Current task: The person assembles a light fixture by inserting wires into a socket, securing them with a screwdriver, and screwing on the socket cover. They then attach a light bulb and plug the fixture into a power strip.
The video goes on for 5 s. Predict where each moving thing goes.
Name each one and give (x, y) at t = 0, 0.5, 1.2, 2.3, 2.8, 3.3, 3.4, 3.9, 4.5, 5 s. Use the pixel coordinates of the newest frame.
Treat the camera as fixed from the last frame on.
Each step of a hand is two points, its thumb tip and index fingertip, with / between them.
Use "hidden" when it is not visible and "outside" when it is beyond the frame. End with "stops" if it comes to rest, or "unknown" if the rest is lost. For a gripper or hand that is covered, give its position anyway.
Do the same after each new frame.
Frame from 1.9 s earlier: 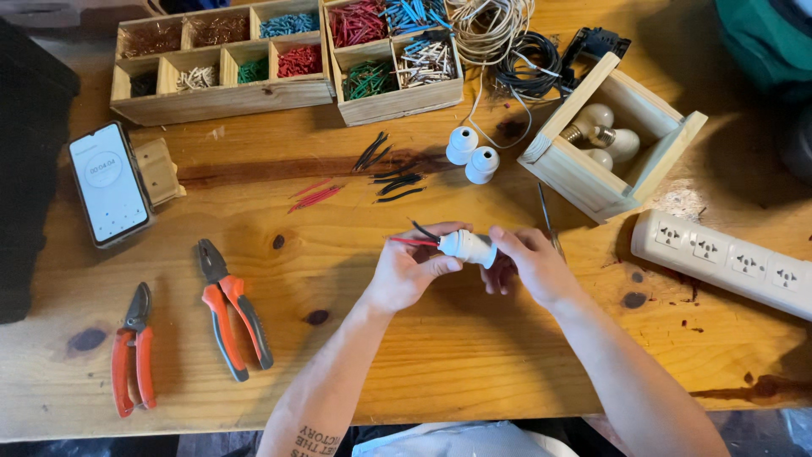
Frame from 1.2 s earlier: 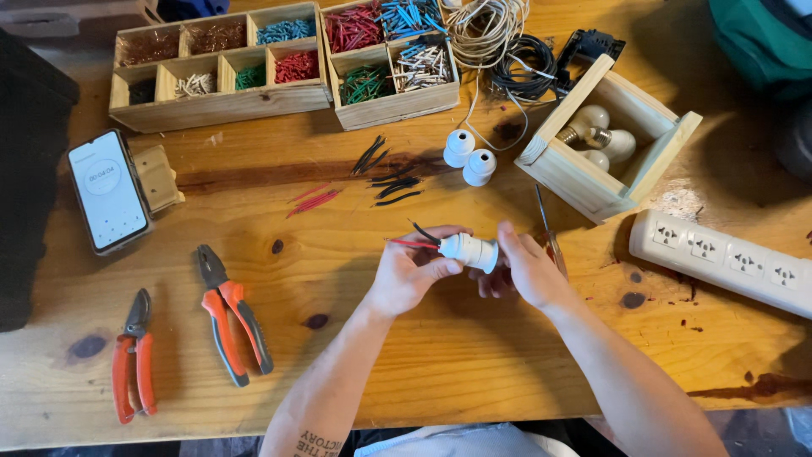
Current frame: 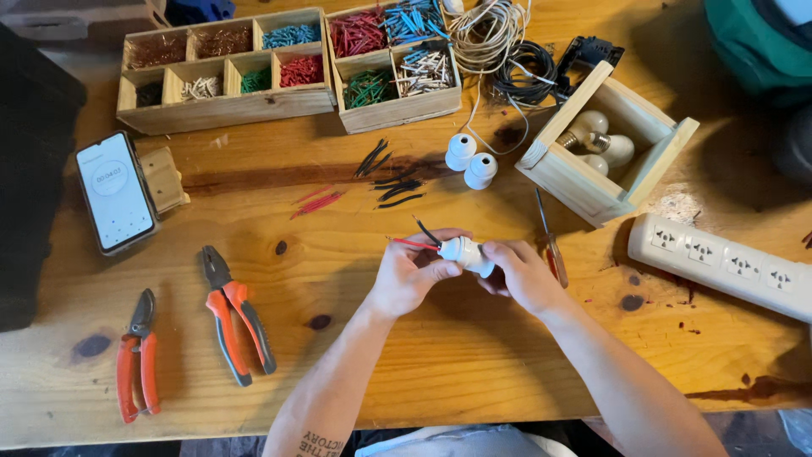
white lamp socket with red and black wires: (466, 254) (468, 265) (469, 257) (442, 232) (440, 223) (434, 227) (437, 229) (444, 232) (441, 230) (446, 236)
white light bulb: (613, 149) (613, 149) hidden (520, 263) (510, 250) (497, 243) (496, 240) (489, 244) (486, 240) (493, 243)
left hand: (463, 269)/(459, 233) (465, 278)/(463, 242) (461, 260)/(462, 239) (422, 230)/(431, 223) (415, 227)/(424, 223) (413, 221)/(426, 208) (416, 222)/(429, 210) (429, 227)/(437, 218) (444, 235)/(436, 212) (455, 250)/(439, 219)
right hand: (481, 244)/(481, 280) (483, 246)/(474, 283) (624, 160)/(623, 147) (548, 248)/(499, 252) (540, 263)/(508, 236) (483, 265)/(494, 230) (486, 268)/(496, 231) (482, 266)/(488, 231) (483, 260)/(481, 231) (494, 254)/(489, 223)

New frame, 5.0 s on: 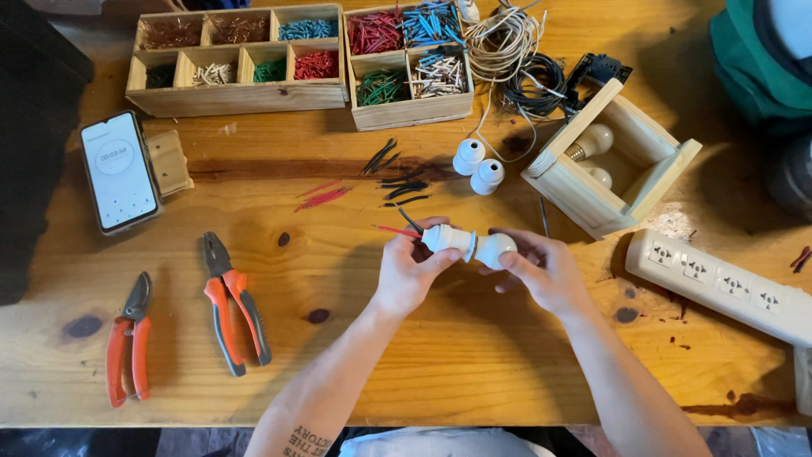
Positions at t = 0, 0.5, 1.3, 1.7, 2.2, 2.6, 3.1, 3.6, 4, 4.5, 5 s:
white lamp socket with red and black wires: (450, 240) (456, 244) (457, 244) (450, 238) (435, 224) (444, 234) (442, 234) (444, 234) (445, 234) (429, 222) (435, 230)
white light bulb: (496, 250) (501, 252) (503, 253) (496, 248) (477, 226) (488, 243) (486, 239) (490, 243) (488, 241) (474, 225) (478, 238)
left hand: (458, 255)/(444, 223) (465, 257)/(448, 228) (467, 258)/(449, 226) (459, 250)/(442, 222) (445, 235)/(427, 208) (457, 247)/(440, 218) (452, 244)/(436, 215) (452, 248)/(439, 220) (455, 249)/(439, 216) (438, 229)/(426, 207) (446, 243)/(431, 211)
right hand: (497, 261)/(493, 231) (513, 236)/(500, 226) (517, 235)/(498, 241) (497, 261)/(487, 230) (483, 217)/(476, 201) (499, 227)/(492, 248) (493, 254)/(492, 220) (529, 212)/(491, 233) (500, 245)/(491, 224) (485, 261)/(489, 218) (483, 259)/(486, 223)

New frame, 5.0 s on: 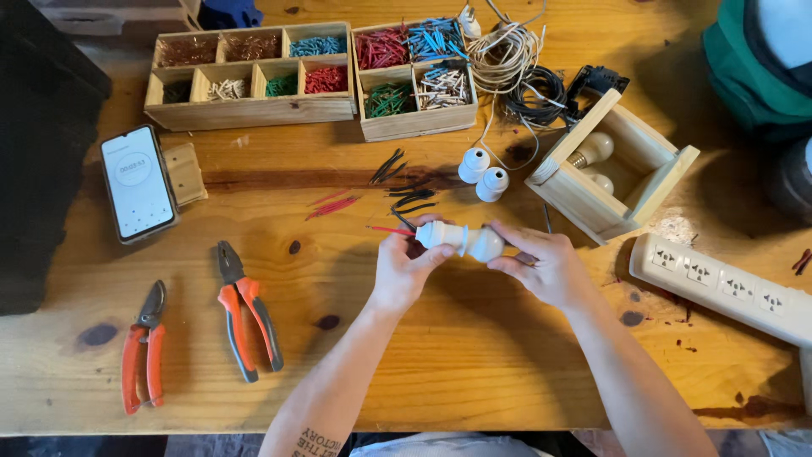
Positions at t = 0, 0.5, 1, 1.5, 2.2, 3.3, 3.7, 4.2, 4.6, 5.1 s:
left hand: (452, 249)/(437, 218) (462, 259)/(448, 225) (454, 251)/(443, 222) (454, 247)/(450, 221) (452, 245)/(444, 222) (444, 231)/(433, 238) (456, 242)/(439, 232) (448, 233)/(437, 231) (454, 239)/(440, 233) (456, 241)/(440, 238)
right hand: (490, 264)/(492, 229) (531, 227)/(509, 225) (489, 266)/(491, 229) (479, 275)/(484, 234) (467, 276)/(470, 247) (472, 273)/(473, 229) (485, 246)/(477, 252) (492, 261)/(487, 223) (481, 260)/(479, 230) (483, 253)/(479, 230)

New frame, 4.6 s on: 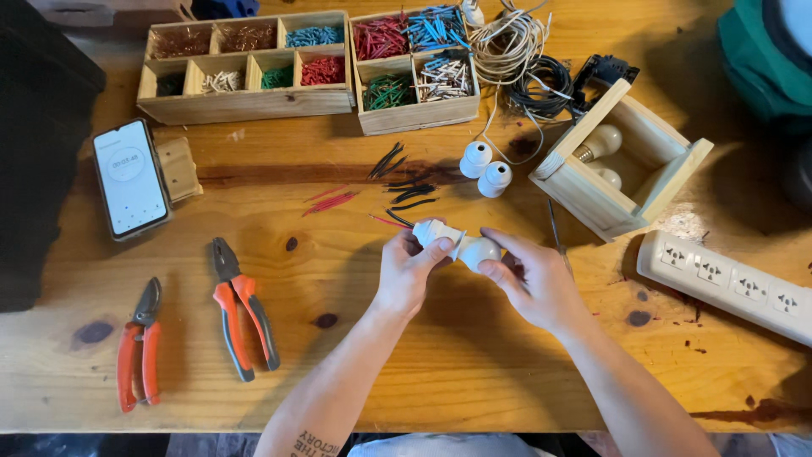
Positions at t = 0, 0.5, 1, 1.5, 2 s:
white lamp socket with red and black wires: (438, 236) (440, 238) (476, 244) (479, 256) (512, 238)
white light bulb: (480, 254) (479, 256) (517, 254) (504, 232) (539, 202)
left hand: (455, 237)/(441, 231) (456, 239)/(440, 235) (466, 267)/(461, 229) (482, 281)/(470, 241) (483, 280)/(490, 264)
right hand: (482, 259)/(481, 228) (484, 252)/(480, 228) (528, 224)/(514, 244) (476, 278)/(490, 238) (513, 253)/(509, 218)

